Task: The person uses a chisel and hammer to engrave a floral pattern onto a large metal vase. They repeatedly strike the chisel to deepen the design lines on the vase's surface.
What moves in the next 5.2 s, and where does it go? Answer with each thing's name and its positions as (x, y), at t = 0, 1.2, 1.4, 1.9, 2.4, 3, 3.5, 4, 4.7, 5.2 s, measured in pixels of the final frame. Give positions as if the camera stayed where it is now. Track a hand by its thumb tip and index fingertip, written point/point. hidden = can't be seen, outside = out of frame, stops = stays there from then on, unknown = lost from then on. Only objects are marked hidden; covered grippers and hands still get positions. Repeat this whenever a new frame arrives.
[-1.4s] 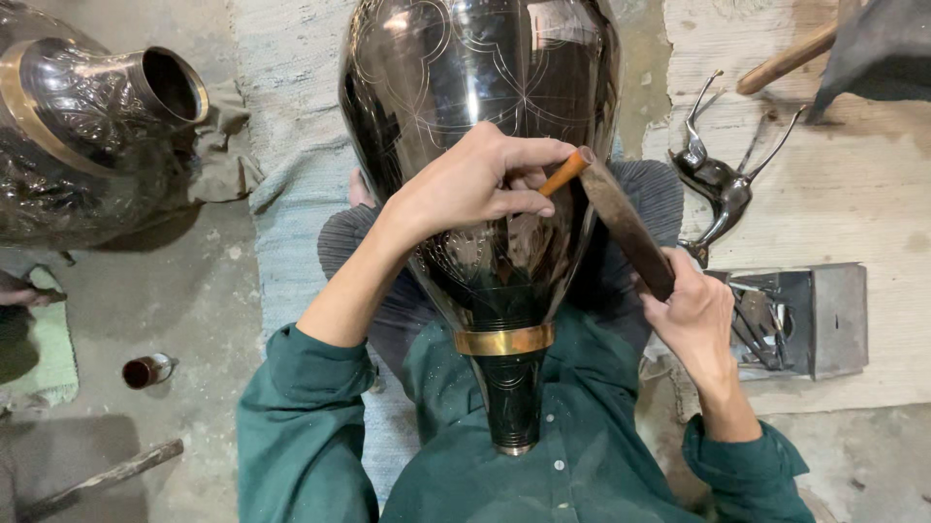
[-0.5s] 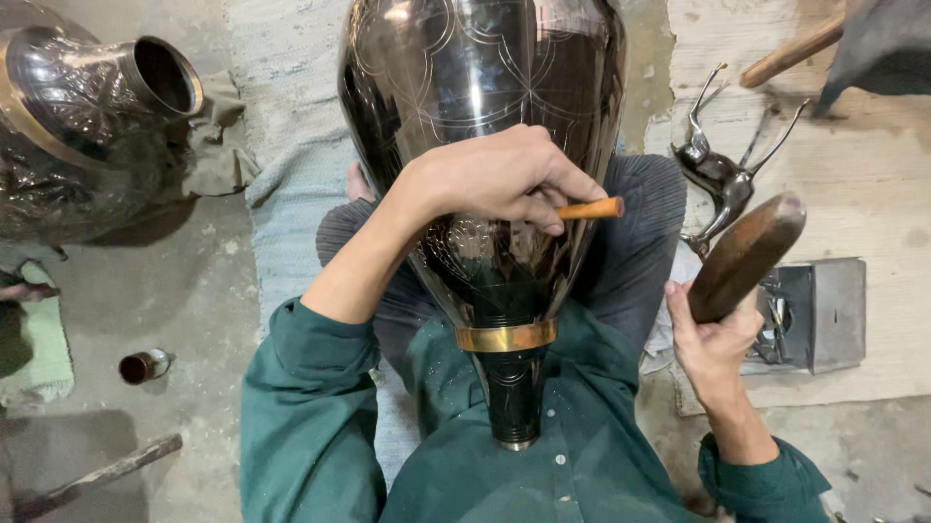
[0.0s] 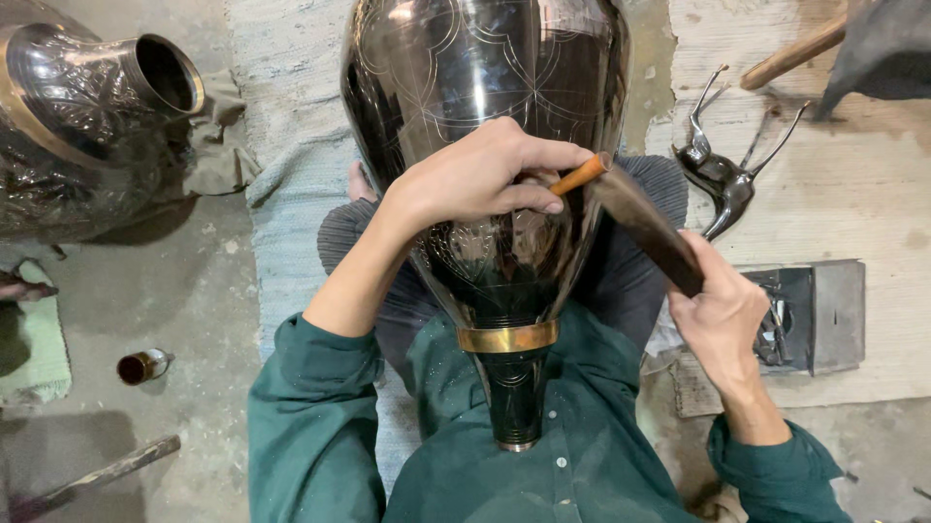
orange-handled chisel: (573, 179) (514, 162) (487, 170) (502, 155) (518, 159) (579, 156) (589, 184) (579, 180) (578, 193) (558, 163)
flat wooden striking mallet: (655, 235) (713, 97) (643, 90) (662, 116) (684, 123) (672, 211) (689, 228) (665, 234) (681, 232) (690, 151)
left hand: (558, 210)/(596, 158) (527, 183)/(516, 130) (511, 182)/(489, 148) (526, 173)/(500, 128) (535, 179)/(521, 123) (571, 190)/(603, 116) (572, 208)/(623, 157) (568, 212)/(610, 159) (562, 219)/(607, 176) (554, 193)/(569, 136)
right hand: (667, 274)/(684, 233) (750, 162)/(733, 93) (744, 128)/(703, 58) (752, 149)/(722, 78) (764, 138)/(737, 71) (695, 248)/(705, 208) (690, 262)/(711, 238) (672, 276)/(690, 237) (693, 260)/(707, 233) (732, 183)/(734, 141)

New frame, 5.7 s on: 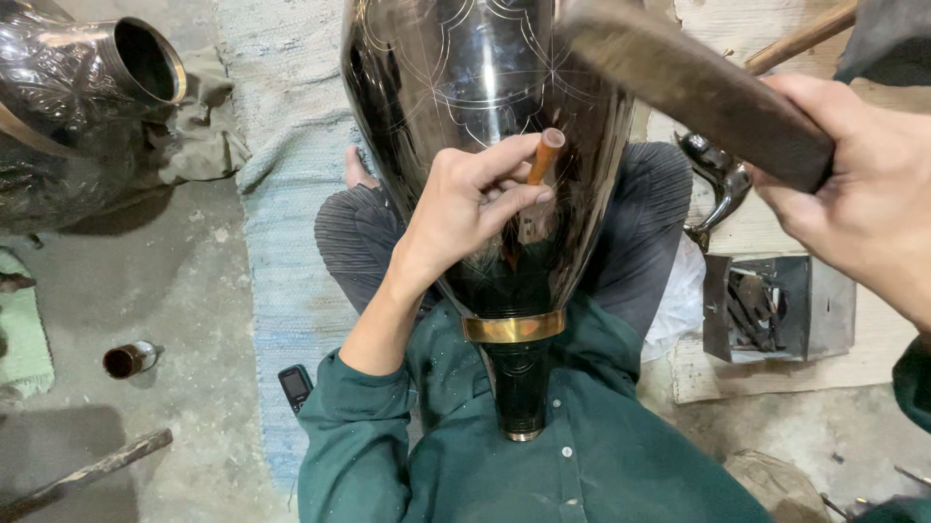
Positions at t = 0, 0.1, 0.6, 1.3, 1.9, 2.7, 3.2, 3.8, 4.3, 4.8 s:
orange-handled chisel: (541, 164) (541, 168) (556, 175) (572, 171) (593, 198) (582, 189) (547, 165) (560, 178) (576, 195) (593, 228)
flat wooden striking mallet: (716, 102) (684, 145) (705, 188) (720, 180) (698, 247) (686, 254) (687, 188) (689, 188) (731, 225) (741, 278)
left hand: (544, 193)/(542, 135) (544, 196)/(542, 136) (556, 204)/(570, 149) (566, 200)/(588, 128) (578, 219)/(629, 170) (572, 201)/(616, 151) (553, 192)/(556, 129) (565, 203)/(573, 136) (566, 219)/(593, 158) (563, 240)/(618, 212)
right hand: (745, 151)/(753, 87) (756, 168)/(740, 110) (761, 219)/(756, 174) (744, 218)/(762, 171) (711, 272)/(727, 248) (689, 278)/(711, 246) (715, 243)/(719, 174) (757, 237)/(741, 174) (718, 260)/(759, 207) (676, 281)/(725, 264)

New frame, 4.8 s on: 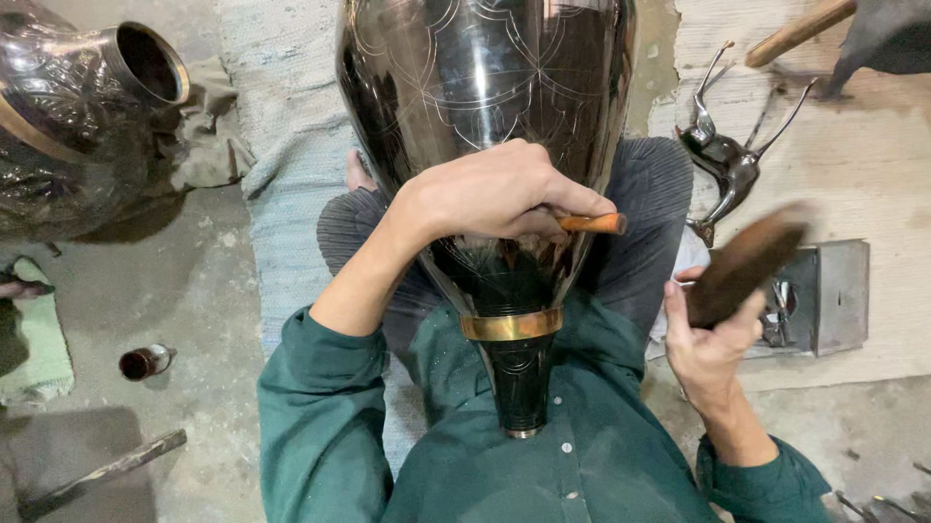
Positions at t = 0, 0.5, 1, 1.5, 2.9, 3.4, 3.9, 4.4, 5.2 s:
orange-handled chisel: (586, 224) (587, 208) (588, 229) (578, 194) (547, 164) (557, 164) (543, 164) (534, 177) (583, 215)
flat wooden striking mallet: (739, 272) (635, 265) (688, 285) (769, 202) (779, 115) (807, 131) (701, 190) (719, 156) (702, 249)
left hand: (557, 236)/(611, 208) (567, 225)/(623, 190) (562, 240)/(614, 218) (567, 219)/(604, 170) (549, 192)/(555, 128) (555, 195)/(560, 129) (548, 194)/(550, 135) (547, 208)/(543, 154) (567, 237)/(606, 194)
right hand: (673, 276)/(722, 257) (633, 298)/(660, 254) (656, 270)/(715, 248) (691, 237)/(736, 208) (726, 189)/(767, 114) (735, 198)/(754, 146) (742, 229)/(734, 169) (730, 204)/(758, 136) (695, 273)/(728, 234)

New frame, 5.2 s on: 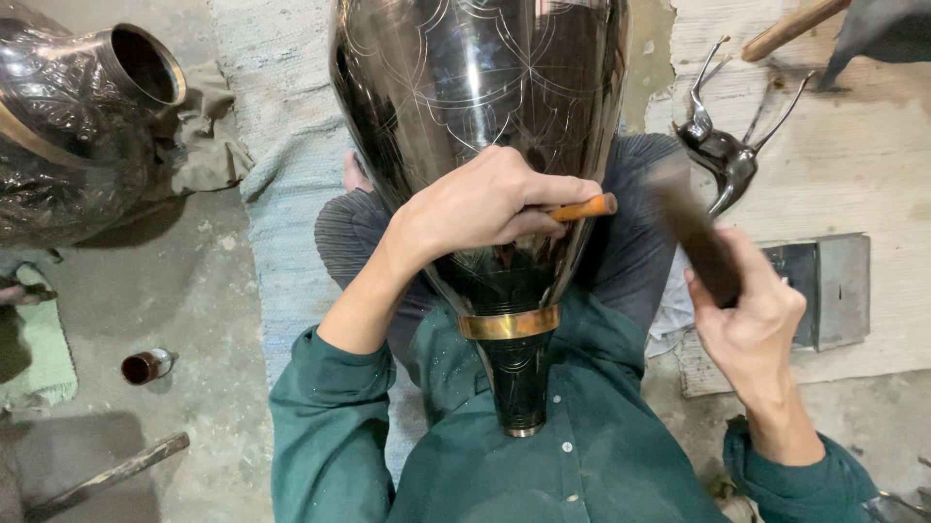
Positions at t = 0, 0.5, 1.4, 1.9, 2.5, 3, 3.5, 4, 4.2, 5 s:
orange-handled chisel: (576, 211) (583, 233) (588, 233) (575, 204) (513, 187) (492, 186) (525, 171) (498, 174) (526, 194) (545, 206)
flat wooden striking mallet: (698, 243) (661, 272) (671, 274) (721, 229) (664, 159) (649, 159) (714, 97) (713, 131) (686, 173) (688, 217)
left hand: (560, 233)/(598, 189) (557, 245)/(608, 217) (552, 245)/(611, 222) (559, 222)/(595, 183) (526, 203)/(516, 160) (516, 195)/(494, 166) (534, 197)/(528, 145) (520, 189)/(502, 147) (534, 212)/(526, 169) (553, 228)/(564, 175)
right hand: (691, 267)/(723, 227) (654, 291)/(684, 255) (653, 273)/(696, 249) (686, 251)/(739, 205) (764, 194)/(712, 118) (749, 192)/(694, 116) (733, 174)/(748, 83) (742, 186)/(759, 122) (744, 221)/(713, 142) (750, 252)/(721, 188)

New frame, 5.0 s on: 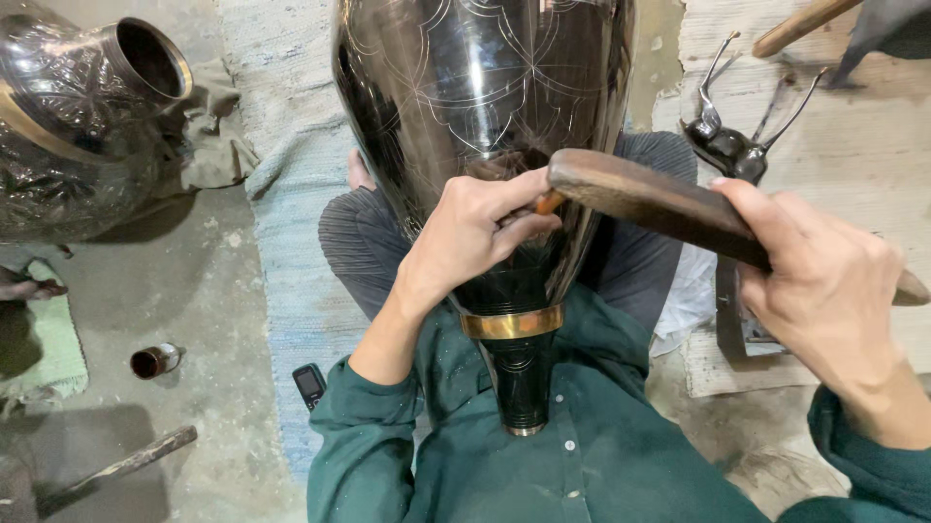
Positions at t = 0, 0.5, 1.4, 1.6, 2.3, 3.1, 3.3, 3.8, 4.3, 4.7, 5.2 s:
orange-handled chisel: (547, 203) (584, 231) (591, 232) (585, 220) (513, 202) (506, 187) (509, 191) (495, 200) (497, 207) stops
flat wooden striking mallet: (691, 215) (698, 271) (668, 267) (697, 258) (656, 184) (654, 145) (644, 149) (656, 138) (651, 135) (655, 125) (645, 145)
left hand: (555, 225)/(566, 173) (559, 251)/(608, 215) (565, 247)/(611, 221) (553, 229)/(602, 202) (524, 212)/(512, 184) (520, 201)/(507, 165) (522, 203)/(506, 186) (516, 211)/(500, 183) (515, 214)/(503, 195) stops
right hand: (754, 251)/(725, 186) (691, 279)/(726, 256) (663, 283)/(698, 255) (673, 271)/(711, 239) (763, 212)/(727, 130) (759, 188)/(702, 104) (732, 178)/(687, 108) (748, 181)/(711, 112) (726, 169)/(720, 98) (753, 170)/(689, 124) (746, 170)/(690, 105)

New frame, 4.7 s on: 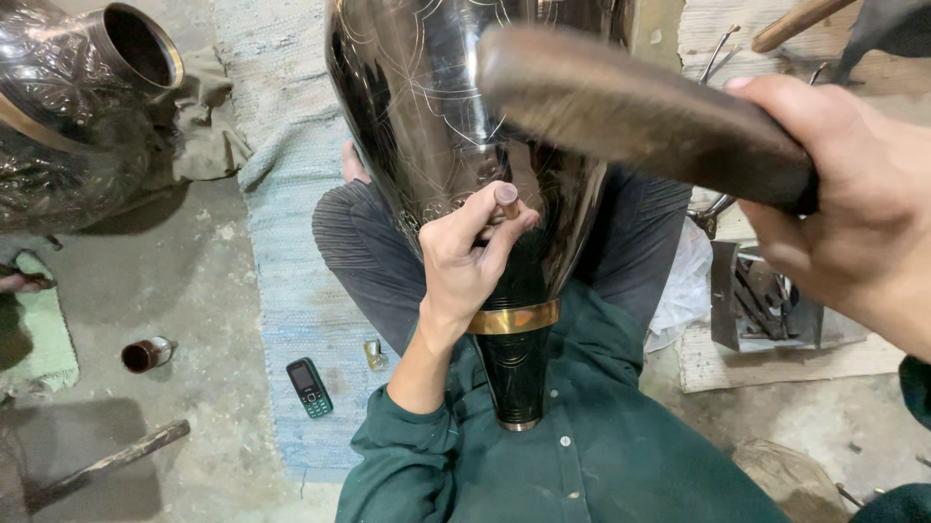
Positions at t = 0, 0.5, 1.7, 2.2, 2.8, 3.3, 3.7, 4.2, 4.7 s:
orange-handled chisel: (509, 205) (510, 204) (518, 211) (525, 217) (368, 186) (556, 140) (587, 155) (583, 158) (553, 144)
flat wooden striking mallet: (669, 123) (660, 143) (691, 112) (684, 147) (748, 167) (693, 232) (638, 225) (750, 200) (826, 108)
left hand: (524, 213)/(510, 200) (527, 216)/(511, 194) (535, 225)/(518, 195) (540, 232)/(525, 219) (409, 183)/(383, 168) (556, 176)/(569, 112) (575, 187)/(611, 129) (576, 187)/(607, 131) (557, 176)/(569, 110)
right hand: (768, 171)/(706, 123) (763, 171)/(709, 103) (744, 192)/(725, 112) (744, 190)/(721, 114) (703, 218)/(733, 190) (629, 275)/(641, 265) (634, 264)/(658, 245) (722, 214)/(768, 183) (787, 198)/(824, 149)

